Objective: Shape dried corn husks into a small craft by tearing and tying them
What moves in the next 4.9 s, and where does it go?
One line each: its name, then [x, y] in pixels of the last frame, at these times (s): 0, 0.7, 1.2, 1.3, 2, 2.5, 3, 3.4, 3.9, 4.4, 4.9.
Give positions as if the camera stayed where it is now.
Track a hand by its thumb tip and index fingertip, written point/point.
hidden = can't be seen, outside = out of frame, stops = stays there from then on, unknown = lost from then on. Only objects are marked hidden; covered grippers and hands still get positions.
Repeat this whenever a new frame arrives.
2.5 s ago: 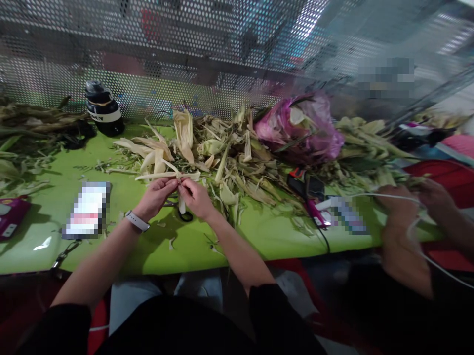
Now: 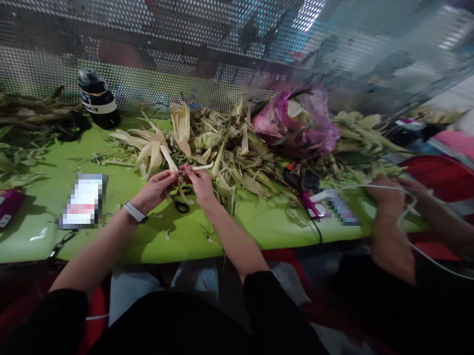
bunch of pale corn husk strips: [179, 173] [183, 176] [181, 177] [179, 176] [176, 169] [169, 170] [176, 179] [176, 180] [179, 181] [172, 174] [180, 181]
left hand: [178, 175]/[180, 175] [182, 178]/[183, 176] [180, 176]/[180, 175] [179, 174]/[179, 174] [176, 169]/[176, 168] [173, 171]/[171, 166] [176, 187]/[181, 180] [175, 178]/[179, 177] [184, 183]/[181, 177] [169, 173]/[165, 167] [178, 191]/[184, 179]
right hand: [185, 165]/[180, 171] [197, 156]/[191, 165] [206, 152]/[204, 152] [196, 157]/[195, 158] [193, 177]/[193, 176] [184, 182]/[184, 186] [183, 182]/[185, 185] [184, 181]/[186, 184] [186, 179]/[187, 183] [181, 185]/[177, 177] [183, 182]/[181, 183]

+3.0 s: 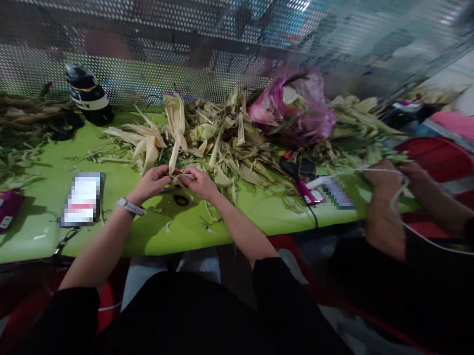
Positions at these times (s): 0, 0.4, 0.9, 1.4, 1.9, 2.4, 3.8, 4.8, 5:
bunch of pale corn husk strips: [173, 174] [173, 174] [176, 175] [168, 168] [177, 175] [186, 169] [177, 174] [173, 170] [170, 167]
left hand: [173, 181]/[178, 174] [171, 172]/[175, 171] [181, 177]/[178, 171] [166, 168]/[161, 162] [176, 186]/[181, 173] [145, 151]/[139, 157] [179, 172]/[176, 176] [174, 170]/[170, 165] [171, 170]/[169, 164]
right hand: [180, 176]/[182, 179] [180, 175]/[183, 178] [182, 172]/[184, 177] [178, 179]/[174, 171] [180, 176]/[179, 177] [193, 167]/[191, 167] [179, 180]/[176, 180] stops

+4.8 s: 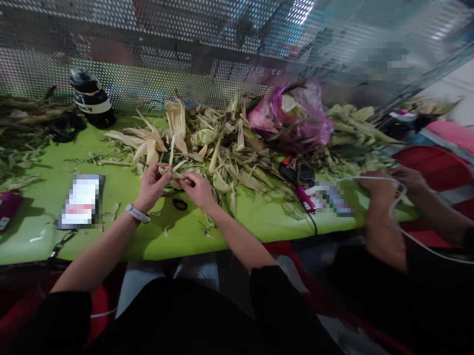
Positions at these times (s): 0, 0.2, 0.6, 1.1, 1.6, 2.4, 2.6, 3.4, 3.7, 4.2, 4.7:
bunch of pale corn husk strips: [173, 174] [170, 171] [176, 177] [175, 174] [180, 176] [177, 180] [178, 182] [180, 181] [180, 181] [182, 181] [183, 185]
left hand: [173, 173]/[170, 168] [171, 173]/[169, 168] [176, 183]/[177, 184] [177, 177]/[170, 173] [179, 183]/[168, 179] [176, 185]/[169, 178] [179, 186]/[171, 179] [176, 189]/[180, 182] [175, 187]/[180, 183] [178, 189]/[181, 185] [184, 194]/[182, 195]
right hand: [178, 181]/[180, 182] [178, 184]/[179, 185] [180, 182]/[181, 182] [190, 169]/[194, 163] [185, 180]/[185, 181] [179, 183]/[181, 179] [180, 181]/[185, 177] [182, 184]/[183, 183] [181, 186]/[181, 186] [183, 184]/[184, 186] [185, 175]/[186, 179]

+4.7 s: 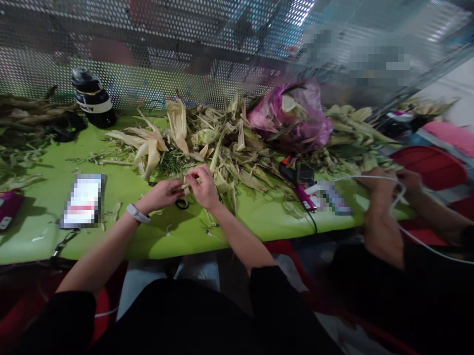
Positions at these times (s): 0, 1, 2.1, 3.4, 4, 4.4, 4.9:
bunch of pale corn husk strips: [185, 184] [181, 179] [169, 172] [184, 178] [180, 179] [179, 178] [182, 176]
left hand: [185, 193]/[183, 195] [186, 183]/[178, 192] [177, 174]/[166, 183] [183, 180]/[188, 181] [177, 171]/[182, 166] [176, 171]/[184, 169] [181, 177]/[181, 189]
right hand: [187, 175]/[188, 178] [184, 174]/[182, 174] [185, 175]/[189, 184] [186, 173]/[186, 174] [178, 185]/[181, 181] [180, 180]/[183, 178] [184, 177]/[186, 173]

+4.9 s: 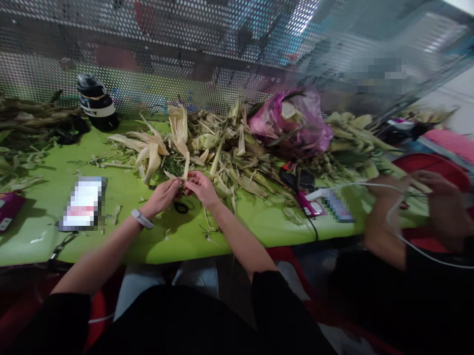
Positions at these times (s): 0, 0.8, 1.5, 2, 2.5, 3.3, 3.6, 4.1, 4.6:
bunch of pale corn husk strips: [183, 179] [184, 186] [184, 185] [185, 185] [176, 182] [177, 178] [175, 182] [178, 184] [181, 196]
left hand: [182, 181]/[181, 192] [193, 196]/[181, 204] [189, 186]/[186, 195] [188, 187]/[186, 191] [184, 185]/[175, 193] [182, 181]/[186, 181] [180, 183]/[182, 182] [186, 190]/[178, 193] [189, 206]/[184, 207]
right hand: [184, 181]/[186, 177] [182, 182]/[183, 185] [187, 174]/[185, 183] [198, 167]/[191, 183] [181, 185]/[187, 193] [166, 199]/[171, 202] [168, 207]/[174, 213] [190, 175]/[190, 183] [177, 196]/[173, 181]

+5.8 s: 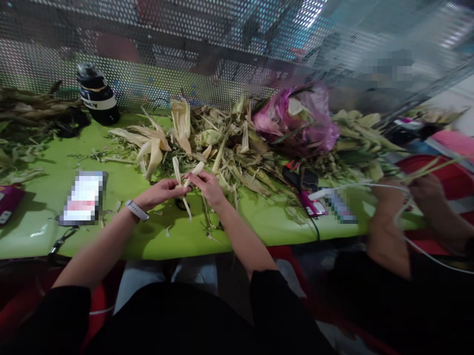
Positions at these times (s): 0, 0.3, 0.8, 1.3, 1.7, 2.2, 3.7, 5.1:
bunch of pale corn husk strips: [184, 187] [183, 188] [177, 178] [171, 169] [181, 171] [173, 174] [181, 184] [176, 172]
right hand: [189, 175]/[186, 179] [192, 172]/[189, 180] [180, 189]/[182, 196] [186, 178]/[185, 187] [168, 196]/[171, 196] [175, 195]/[180, 202] [187, 175]/[184, 181] [183, 178]/[183, 181]

